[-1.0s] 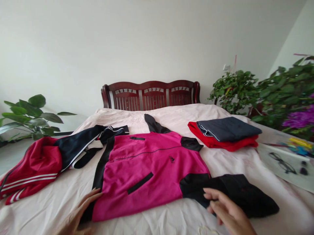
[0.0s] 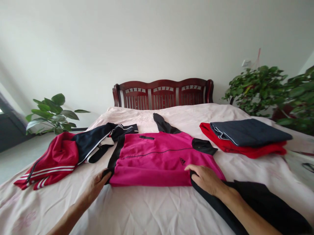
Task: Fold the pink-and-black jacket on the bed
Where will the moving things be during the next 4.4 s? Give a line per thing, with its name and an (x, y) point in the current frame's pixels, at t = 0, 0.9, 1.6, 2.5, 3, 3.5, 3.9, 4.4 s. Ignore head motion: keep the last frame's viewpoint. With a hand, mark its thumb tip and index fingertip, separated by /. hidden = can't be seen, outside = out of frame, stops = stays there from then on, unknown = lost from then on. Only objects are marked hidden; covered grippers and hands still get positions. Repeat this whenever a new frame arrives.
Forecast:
left hand: (112, 172)/(113, 173) (134, 169)/(137, 160) (134, 175)/(135, 162) (119, 177)/(120, 166) (119, 177)/(121, 165) unknown
right hand: (195, 174)/(184, 169) (180, 162)/(177, 156) (148, 175)/(150, 162) (224, 182)/(220, 169) (219, 145)/(216, 148) (189, 152)/(186, 150) (192, 165)/(186, 160) (191, 174)/(185, 171)

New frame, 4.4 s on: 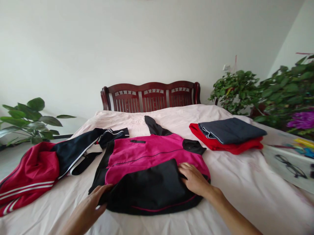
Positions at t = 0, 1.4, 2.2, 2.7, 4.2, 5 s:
pink-and-black jacket: (150, 170) (150, 164) (149, 163) (151, 163) stops
left hand: (106, 202)/(111, 186) (97, 178)/(98, 179) (98, 177)/(98, 176) (109, 174)/(112, 166) unknown
right hand: (182, 176)/(176, 174) (185, 169)/(184, 169) (182, 157)/(183, 159) (167, 156)/(165, 151) unknown

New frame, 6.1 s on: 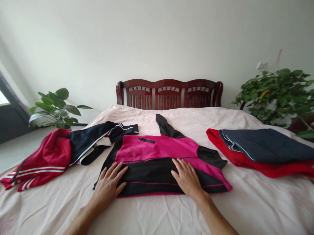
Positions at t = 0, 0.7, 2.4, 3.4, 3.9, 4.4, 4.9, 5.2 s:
left hand: (124, 180)/(128, 167) (123, 180)/(127, 168) (128, 140)/(126, 139) (123, 144)/(124, 143) (117, 155)/(119, 154) (123, 147)/(122, 146) (121, 148)/(114, 144) (119, 142)/(117, 141)
right hand: (173, 171)/(174, 160) (173, 172)/(173, 159) (177, 137)/(177, 135) (184, 132)/(183, 132) (197, 146)/(197, 147) (190, 142)/(186, 142) (154, 146)/(154, 147) (155, 140)/(153, 139)

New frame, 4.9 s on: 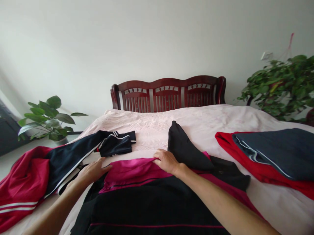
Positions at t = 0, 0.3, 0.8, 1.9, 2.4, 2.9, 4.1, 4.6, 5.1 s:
left hand: (113, 165)/(106, 159) (111, 158)/(109, 155) (109, 159)/(109, 156) (146, 169)/(149, 166) (139, 173)/(144, 170) (149, 165)/(148, 171) (110, 163)/(108, 162) (106, 158)/(107, 161) unknown
right hand: (154, 160)/(154, 162) (154, 152)/(152, 151) (179, 150)/(177, 144) (197, 151)/(193, 151) (199, 152)/(195, 151) (191, 147)/(186, 140) (196, 174)/(181, 168) (202, 170)/(193, 167) (202, 171)/(192, 167)

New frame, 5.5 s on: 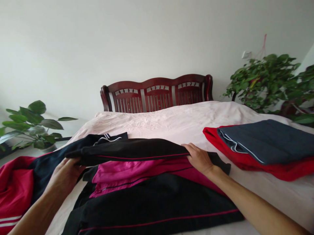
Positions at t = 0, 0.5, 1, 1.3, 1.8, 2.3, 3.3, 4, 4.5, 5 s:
pink-and-black jacket: (153, 186) (155, 186) (156, 186) (155, 188) (155, 188) (155, 191) (150, 206) stops
left hand: (84, 157)/(84, 154) (95, 174)/(93, 172) (81, 173)/(84, 162) (115, 167)/(120, 162) (113, 174)/(117, 165) (88, 177)/(86, 174) (116, 196)/(116, 182) (106, 196)/(112, 184) (101, 197)/(106, 186) (97, 196)/(100, 187)
right hand: (192, 155)/(182, 147) (195, 159)/(181, 151) (196, 165)/(182, 157) (165, 156)/(162, 147) (167, 164)/(168, 153) (157, 187)/(156, 172) (157, 198)/(158, 179) (196, 189)/(196, 176) (197, 188)/(197, 175) (201, 186)/(203, 174)

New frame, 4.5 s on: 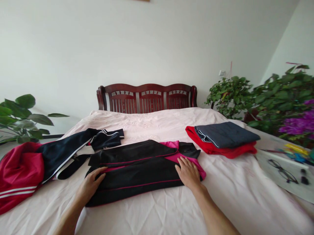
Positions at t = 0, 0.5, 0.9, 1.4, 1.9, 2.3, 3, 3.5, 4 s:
left hand: (105, 173)/(107, 167) (102, 172)/(103, 168) (102, 171)/(102, 168) (115, 163)/(116, 155) (117, 166)/(115, 156) (117, 165)/(116, 156) (118, 165)/(116, 156) (109, 167)/(111, 159) (105, 167)/(107, 159)
right hand: (177, 165)/(179, 158) (180, 164)/(182, 157) (181, 163)/(181, 157) (174, 146)/(173, 144) (175, 143)/(174, 141) (161, 150)/(162, 143) (144, 165)/(145, 156) stops

